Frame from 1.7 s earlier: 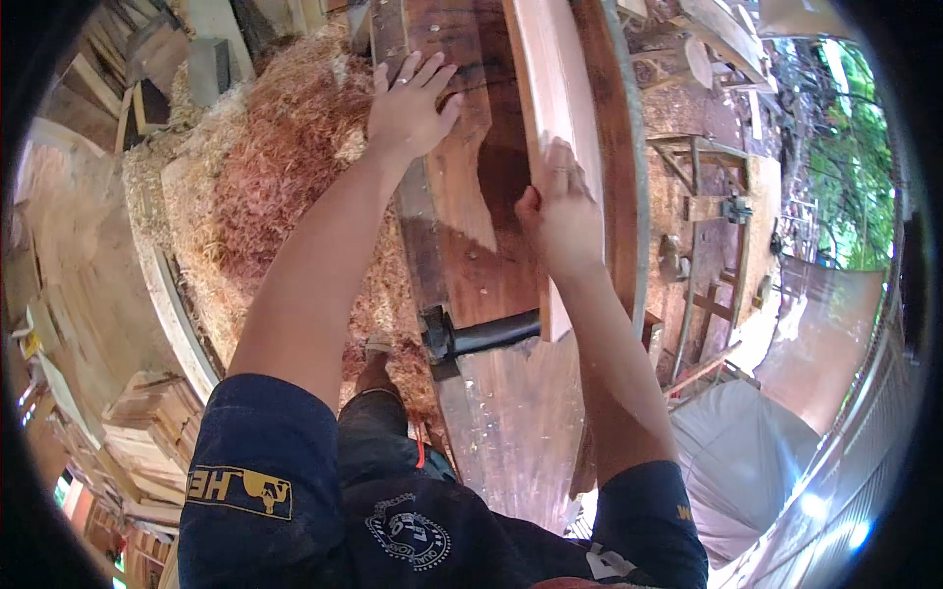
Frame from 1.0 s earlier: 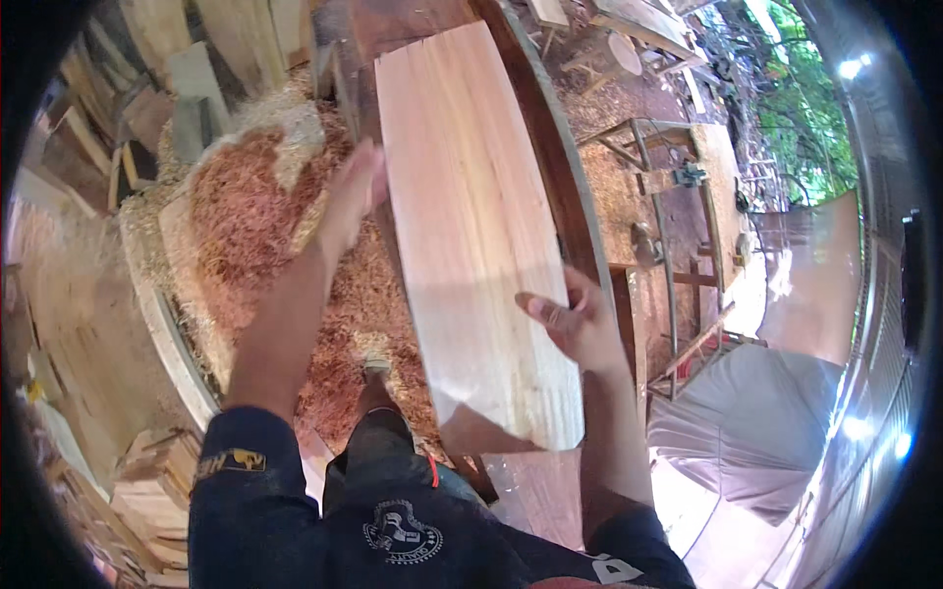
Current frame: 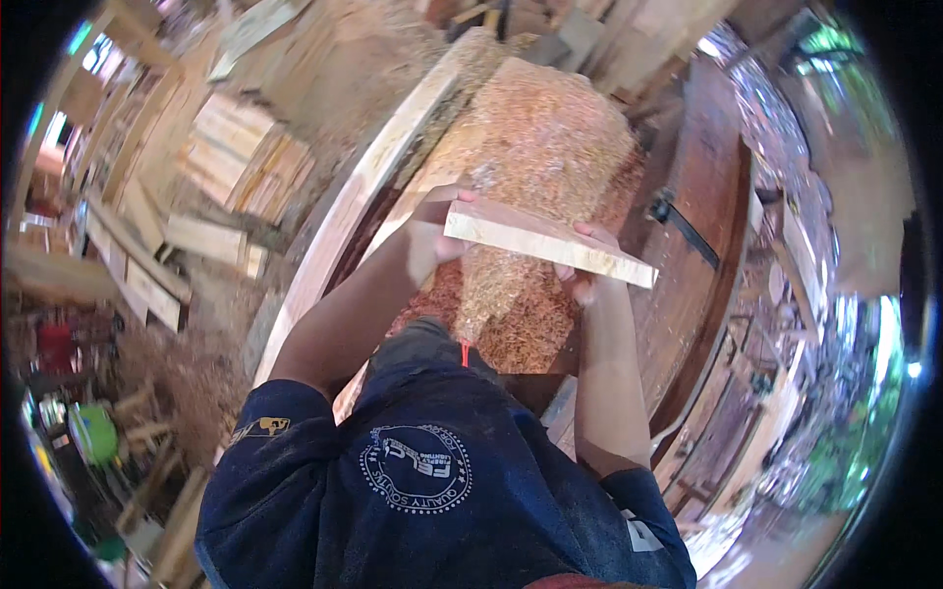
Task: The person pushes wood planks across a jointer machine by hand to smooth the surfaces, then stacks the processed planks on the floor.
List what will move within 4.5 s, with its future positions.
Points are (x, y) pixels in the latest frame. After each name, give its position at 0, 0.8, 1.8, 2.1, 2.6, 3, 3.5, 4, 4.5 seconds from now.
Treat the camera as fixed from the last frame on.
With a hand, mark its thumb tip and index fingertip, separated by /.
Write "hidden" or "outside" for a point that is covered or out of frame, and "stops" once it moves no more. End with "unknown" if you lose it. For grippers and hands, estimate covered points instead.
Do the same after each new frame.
pinkish wooden plank: (542, 241) (334, 347) (256, 493) (243, 500) (261, 490) stops
left hand: (469, 186)/(481, 190) (290, 363)/(304, 358) (264, 529)/(269, 516) (265, 530)/(268, 524) (302, 530)/(304, 528) (321, 511)/(326, 510) (256, 481)/(255, 469) (219, 437)/(212, 432) (148, 397)/(145, 392)
right hand: (582, 215)/(563, 218) (345, 332)/(359, 347) (252, 491)/(258, 483) (254, 507)/(256, 498) (304, 475)/(306, 460) (301, 486)/(305, 475) (263, 490)/(265, 487) (212, 451)/(216, 452) (140, 411)/(147, 414)

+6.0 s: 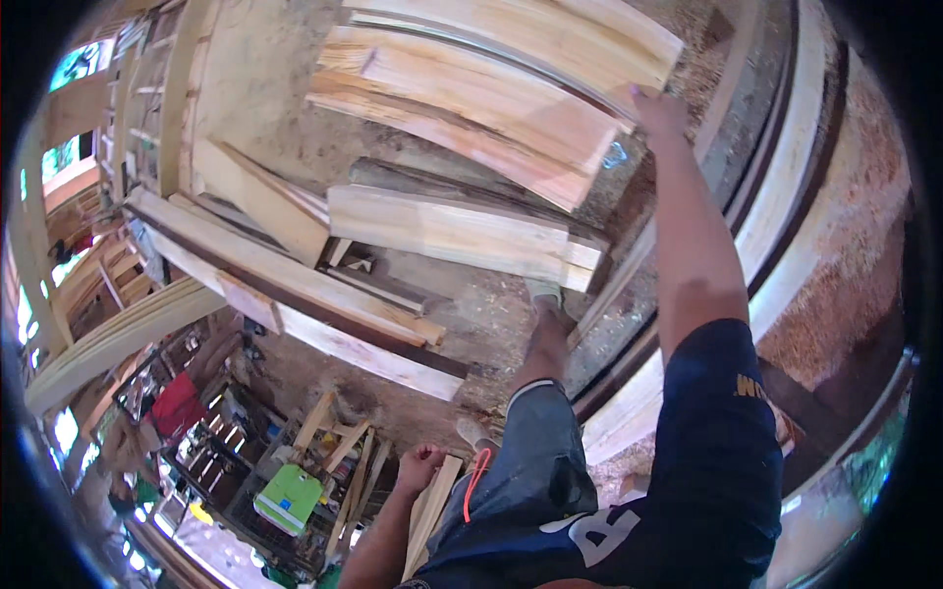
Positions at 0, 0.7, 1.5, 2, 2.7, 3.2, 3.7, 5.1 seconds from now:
yellowish wooden plank with dark streak: (523, 32) (534, 209) (412, 536) (467, 576) outside (720, 558) (799, 518) hidden
left hand: (446, 443)/(445, 447) (434, 411)/(432, 415) (408, 453)/(432, 457) (410, 546)/(441, 562) (723, 575)/(731, 564) (739, 510)/(741, 504) (796, 483)/(811, 473) unknown
right hand: (639, 82)/(656, 96) (529, 319)/(536, 286) outside (574, 570)/(575, 561) (678, 562)/(679, 552) (667, 548)/(664, 543) (734, 510)/(729, 511) (853, 439)/(857, 437)

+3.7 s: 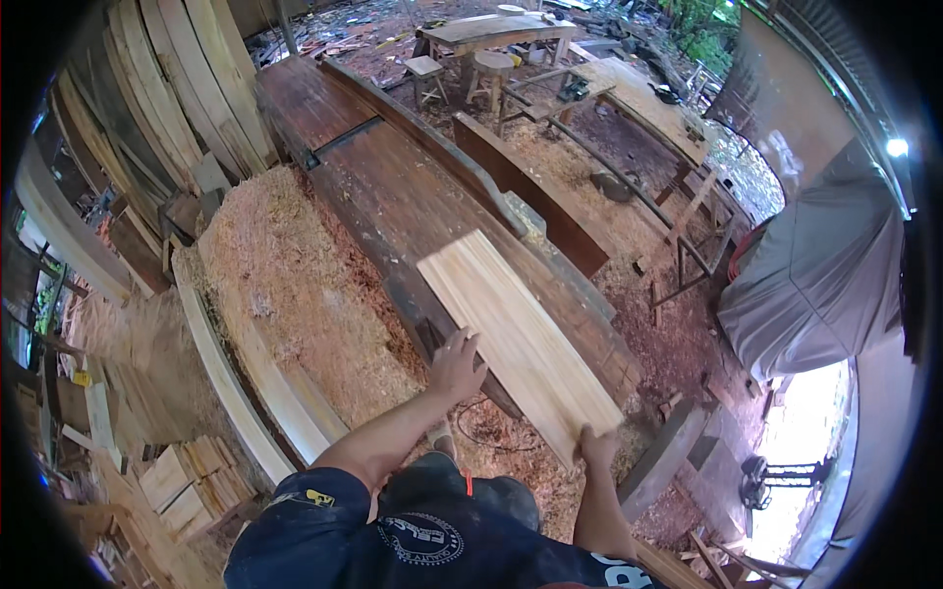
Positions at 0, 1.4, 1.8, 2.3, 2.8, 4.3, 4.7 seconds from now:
yellowish wooden plank with dark streak: (519, 343) (413, 188) (396, 177) (390, 169) (386, 163) (350, 128) (347, 125)
left hand: (480, 362)/(471, 330) (394, 168)/(383, 155) (389, 158)/(380, 147) (380, 152)/(377, 141) (372, 144)/(370, 133) unknown
right hand: (592, 424)/(604, 422) (444, 233)/(457, 213) (435, 218)/(446, 198) (422, 209)/(435, 189) (410, 197)/(424, 180) (358, 143)/(372, 129) (350, 135)/(365, 122)

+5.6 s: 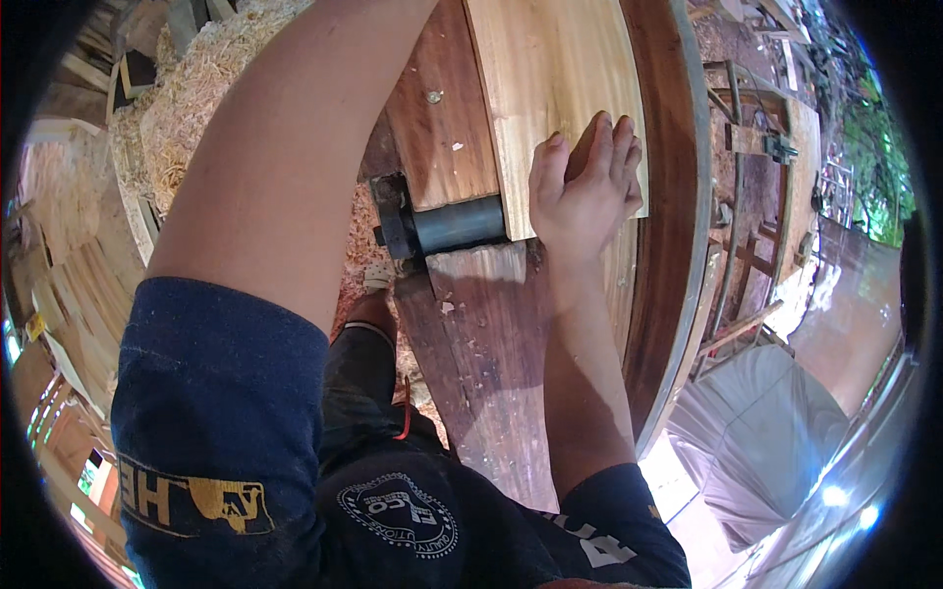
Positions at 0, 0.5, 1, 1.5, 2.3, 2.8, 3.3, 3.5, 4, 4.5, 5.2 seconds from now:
yellowish wooden plank with dark streak: (560, 71) (561, 45) outside outside (556, 163) (643, 466) (553, 510) (519, 469) (553, 435) (568, 419) (566, 391)
left hand: outside outside outside outside outside outside/(683, 539) (528, 540)/(550, 551) (479, 505)/(510, 517) (532, 439)/(561, 404) (576, 389)/(585, 357) (574, 337)/(588, 298)
right hand: (556, 138)/(608, 115) (561, 107)/(613, 87) (479, 92)/(547, 29) (508, 75)/(541, 8) (657, 338)/(655, 280) (551, 467)/(559, 441) (565, 558)/(575, 543) (516, 524)/(519, 515) (550, 489)/(561, 483) (549, 473)/(566, 463) (554, 449)/(571, 436)

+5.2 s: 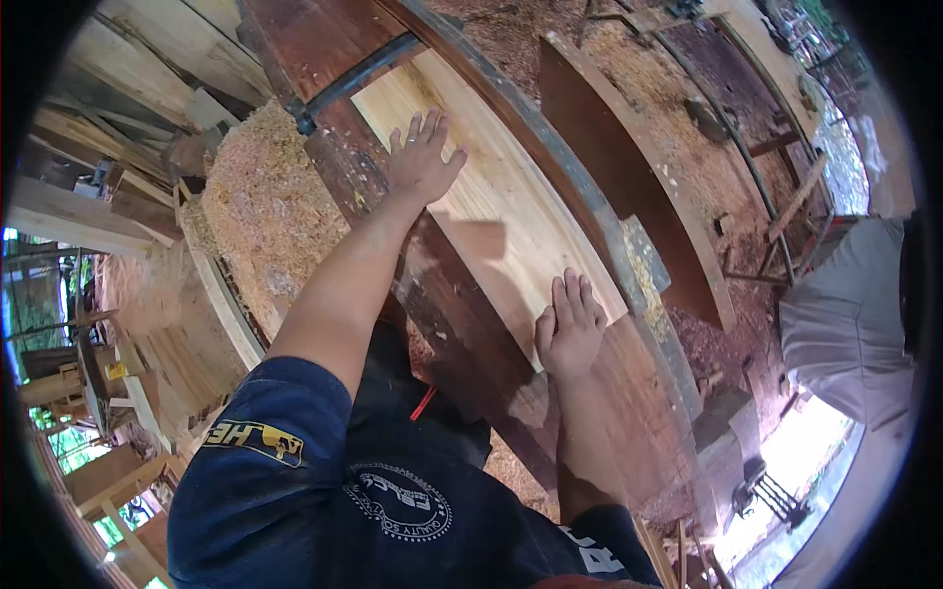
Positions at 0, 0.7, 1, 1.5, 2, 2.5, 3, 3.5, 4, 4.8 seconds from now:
yellowish wooden plank with dark streak: (491, 199) (459, 150) (446, 137) (427, 117) (417, 97) (403, 84) (387, 64) (374, 48) (369, 41) (363, 35)
left hand: (461, 146)/(442, 108) (429, 110)/(419, 80) (421, 97)/(412, 71) (410, 78)/(403, 53) (397, 63)/(392, 41) (382, 48)/(379, 32) (362, 26)/(361, 17) (351, 12)/(351, 5) (341, 3)/outside outside
right hand: (550, 307)/(559, 277) (514, 255)/(533, 219) (504, 237)/(523, 202) (486, 204)/(505, 171) (464, 176)/(483, 143) (442, 147)/(462, 117) (413, 106)/(432, 80) (390, 77)/(405, 55) (367, 66)/(386, 39) (362, 59)/(384, 32)

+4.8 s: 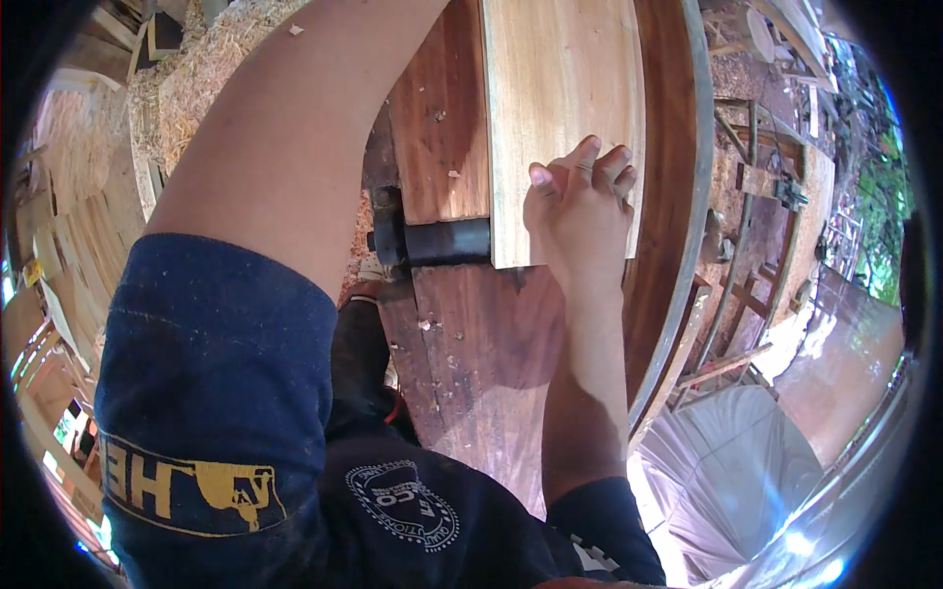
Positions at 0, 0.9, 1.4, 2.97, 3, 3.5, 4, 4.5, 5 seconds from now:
yellowish wooden plank with dark streak: (564, 88) (567, 58) (558, 4) (517, 366) (517, 390) (564, 523) (483, 496) (490, 463) (502, 434)
left hand: outside outside outside (472, 472)/(488, 333) (482, 507)/(501, 387) (514, 568)/(548, 544) (514, 513)/(511, 490) (530, 489)/(543, 476) (490, 457)/(519, 442)
right hand: (542, 168)/(601, 142) (538, 127)/(604, 101) (474, 108)/(567, 55) (552, 444)/(539, 430) (552, 455)/(537, 436) (527, 519)/(508, 496) (460, 498)/(454, 482) (462, 498)/(458, 497) (483, 491)/(482, 497)

